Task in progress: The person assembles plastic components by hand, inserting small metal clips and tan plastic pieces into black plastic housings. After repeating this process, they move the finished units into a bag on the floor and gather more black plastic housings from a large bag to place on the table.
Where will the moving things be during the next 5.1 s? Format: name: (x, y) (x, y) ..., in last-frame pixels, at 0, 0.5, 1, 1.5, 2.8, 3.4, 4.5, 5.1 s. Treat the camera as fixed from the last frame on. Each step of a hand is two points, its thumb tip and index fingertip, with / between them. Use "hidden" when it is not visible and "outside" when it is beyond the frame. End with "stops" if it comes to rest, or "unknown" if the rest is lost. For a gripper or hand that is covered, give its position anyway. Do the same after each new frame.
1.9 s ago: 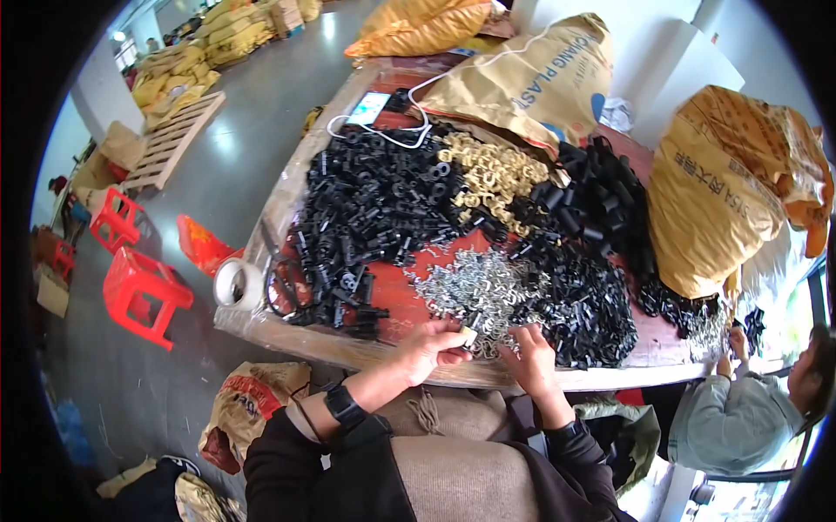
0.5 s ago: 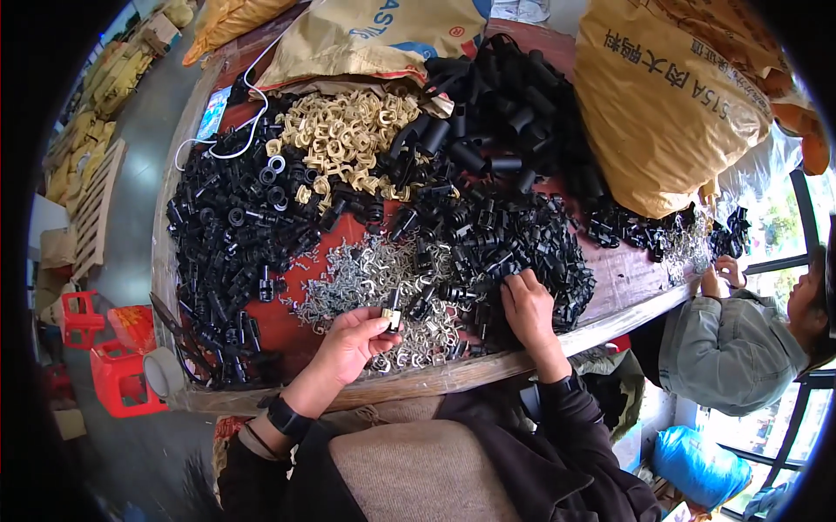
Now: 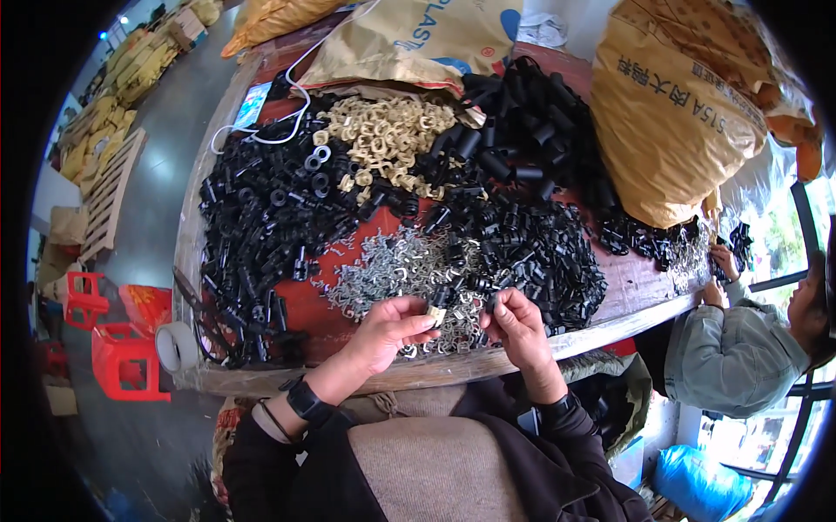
black plastic core with tan piece: (435, 309) (433, 313) (442, 315) (426, 282) (428, 302) (428, 299) (440, 295) hidden
black cylindrical housing: hidden hidden hidden hidden (461, 314) (452, 315) (458, 321) (466, 336)
small black plastic lever: (489, 305) (443, 324) hidden hidden hidden hidden hidden hidden
left hand: (427, 317)/(434, 310) (429, 317)/(434, 309) (433, 318)/(442, 317) (412, 282)/(422, 289) (434, 311)/(441, 301) (437, 309)/(442, 289) (444, 319)/(444, 287) (451, 328)/(448, 289)
right hand: (498, 303)/(492, 307) (441, 335)/(445, 329) (445, 327)/(455, 311) (583, 206)/(598, 196) (450, 333)/(453, 292) (437, 332)/(440, 283) (490, 324)/(440, 271) (509, 338)/(453, 295)

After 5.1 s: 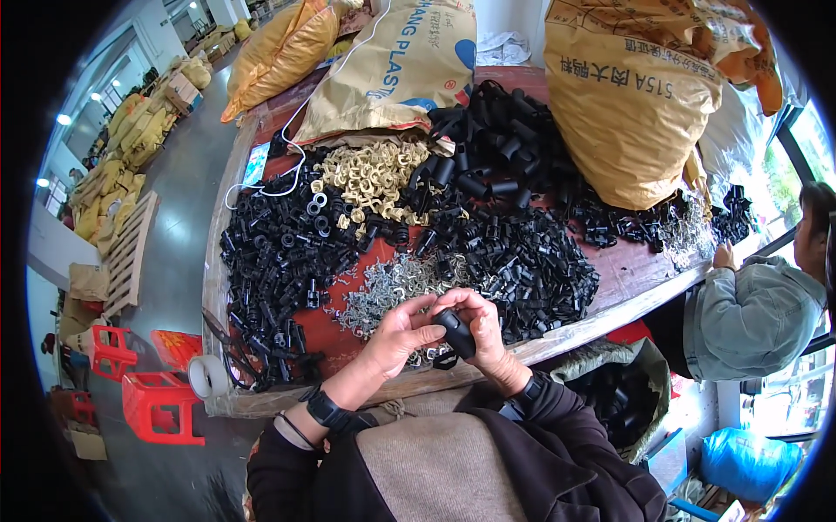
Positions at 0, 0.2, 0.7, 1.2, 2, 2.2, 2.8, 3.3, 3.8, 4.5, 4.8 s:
black cylindrical housing: (456, 334) (462, 336) (437, 349) (417, 343) hidden hidden hidden hidden hidden hidden hidden
black plastic core: hidden hidden hidden hidden hidden hidden (341, 319) (347, 328) (372, 323) (365, 319) (363, 317)
left hand: (441, 328)/(439, 297) (450, 330)/(450, 298) (422, 302)/(412, 270) (424, 287)/(433, 264) (433, 245)/(433, 225) (432, 247)/(433, 230) (333, 310)/(337, 312) (342, 324)/(349, 323) (388, 325)/(388, 323) (380, 318)/(380, 321) (378, 314)/(378, 318)
right hand: (486, 325)/(440, 300) (493, 328)/(450, 305) (455, 335)/(419, 327) (427, 342)/(401, 323) (617, 379)/(625, 380) (593, 349)/(599, 342) (389, 343)/(389, 339) (386, 332)/(386, 329) (397, 324)/(391, 327) (387, 329)/(390, 323) (390, 324)/(388, 317)

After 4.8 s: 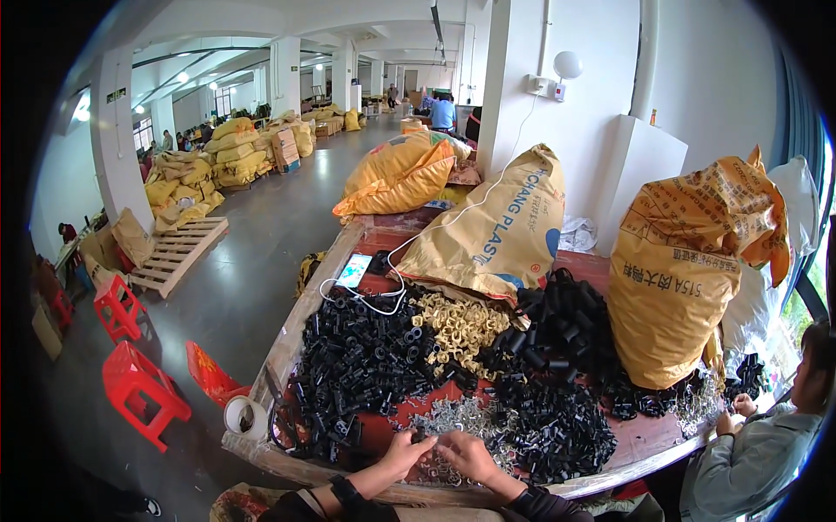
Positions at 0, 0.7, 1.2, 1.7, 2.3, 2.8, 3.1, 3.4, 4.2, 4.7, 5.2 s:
black plastic core: (419, 436) (442, 442) (456, 445) (459, 453) (452, 445) (454, 449) (453, 446) (454, 447) (456, 455) (453, 449) (466, 448)
left hand: (434, 438)/(431, 441) (440, 432)/(451, 435) (446, 442)/(457, 444) (457, 459)/(466, 462) (445, 446)/(451, 448) (446, 452)/(450, 451) (446, 454)/(449, 451) (447, 454)/(451, 452) (446, 449)/(451, 452) (444, 446)/(449, 451) (455, 446)/(459, 449)
right hand: (444, 447)/(444, 442) (463, 443)/(465, 441) (466, 453)/(467, 446) (464, 467)/(466, 461) (484, 457)/(484, 450) (474, 470)/(474, 455) (458, 482)/(455, 457) (452, 481)/(453, 452) (470, 474)/(468, 453) (484, 454)/(487, 450) (483, 447)/(483, 444)

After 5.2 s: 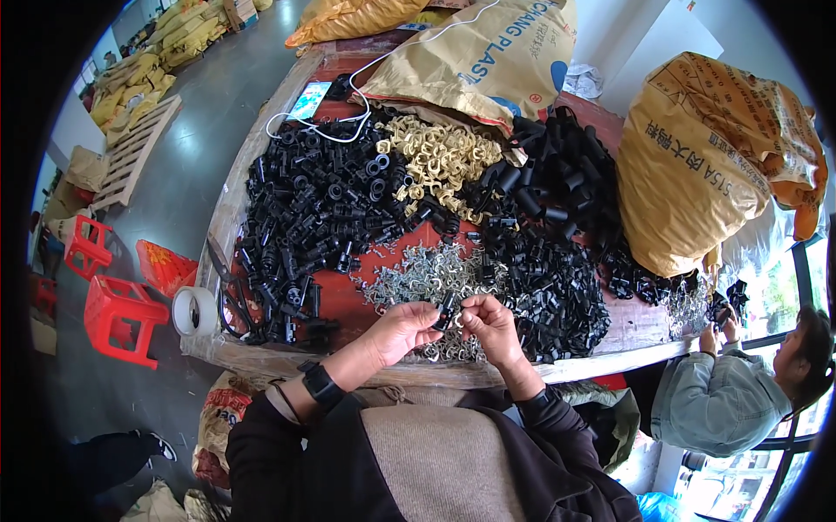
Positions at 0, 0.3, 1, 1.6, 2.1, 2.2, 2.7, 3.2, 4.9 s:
tan plastic piece: hidden hidden hidden hidden hidden hidden (472, 219) (478, 229) (449, 316)
left hand: (431, 310)/(437, 314) (436, 312)/(442, 311) (427, 313)/(436, 314) (435, 318)/(442, 319) (437, 326)/(446, 327) (437, 327)/(446, 330) (423, 314)/(430, 317) (421, 310)/(426, 313) (429, 313)/(437, 313)
right hand: (465, 313)/(465, 307) (458, 316)/(461, 311) (457, 324)/(457, 326) (455, 326)/(460, 326) (450, 334)/(457, 334) (450, 337)/(455, 337) (472, 240)/(477, 231) (480, 237)/(489, 237) (447, 314)/(446, 306)

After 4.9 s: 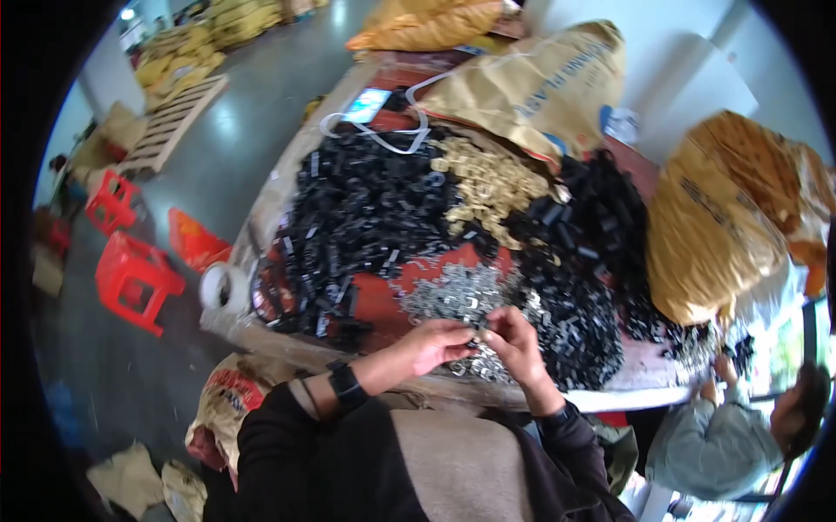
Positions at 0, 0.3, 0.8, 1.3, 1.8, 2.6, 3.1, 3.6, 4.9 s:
black plastic core: (474, 331) (481, 346) (474, 326) (463, 322) (469, 322) (479, 327) (483, 333) (478, 349) (464, 324)
tan plastic piece: (481, 335) (488, 345) (474, 329) (463, 329) (465, 332) (475, 338) (478, 342) hidden (457, 332)
small black plastic lever: hidden hidden hidden hidden hidden (515, 336) (489, 339) hidden hidden
left hand: (463, 330)/(470, 331) (476, 332)/(482, 337) (473, 324)/(480, 331) (460, 325)/(467, 330) (459, 328)/(467, 331) (469, 334)/(475, 335) (473, 340)/(478, 336) (469, 340)/(478, 348) (455, 324)/(463, 326)
right hand: (481, 333)/(480, 326) (487, 338)/(493, 338) (566, 332)/(574, 332) (570, 331)/(575, 329) (568, 339)/(575, 337) (531, 340)/(527, 335) (489, 345)/(489, 331) (471, 356)/(479, 336) (603, 290)/(608, 276)

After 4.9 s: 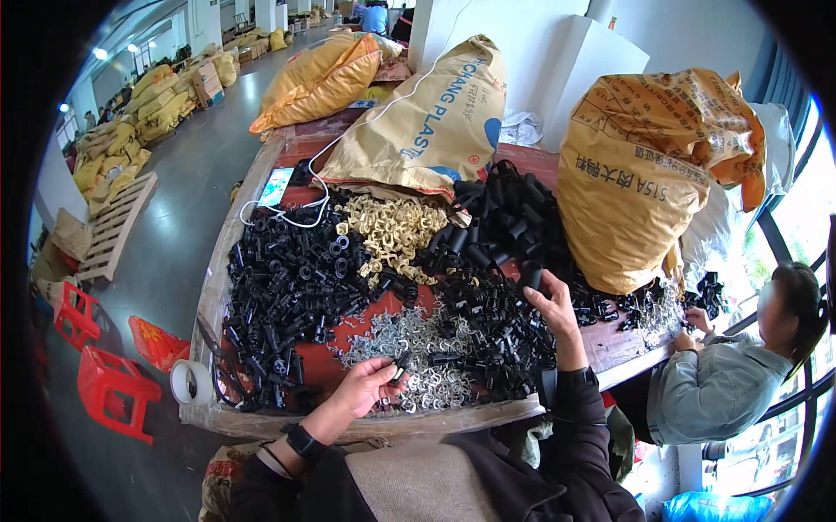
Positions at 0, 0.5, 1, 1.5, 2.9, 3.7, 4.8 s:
black plastic core: (401, 364) (405, 363) (415, 370) (407, 380) hidden hidden hidden
black cylindrical housing: (530, 278) (509, 315) (447, 363) (438, 383) (422, 392) (424, 390) (499, 390)
small black plastic lever: hidden hidden hidden hidden (410, 415) (413, 415) (489, 410)
left hand: (392, 367)/(401, 366) (394, 365)/(402, 359) (402, 370)/(411, 365) (415, 387)/(419, 376) (413, 399)/(399, 339) (414, 398)/(404, 349) (395, 381)/(388, 343)
right hand: (523, 292)/(525, 278) (492, 327)/(499, 307) (442, 376)/(440, 352) (429, 400)/(427, 373) (433, 416)/(402, 363) (432, 407)/(403, 367) (499, 386)/(492, 378)

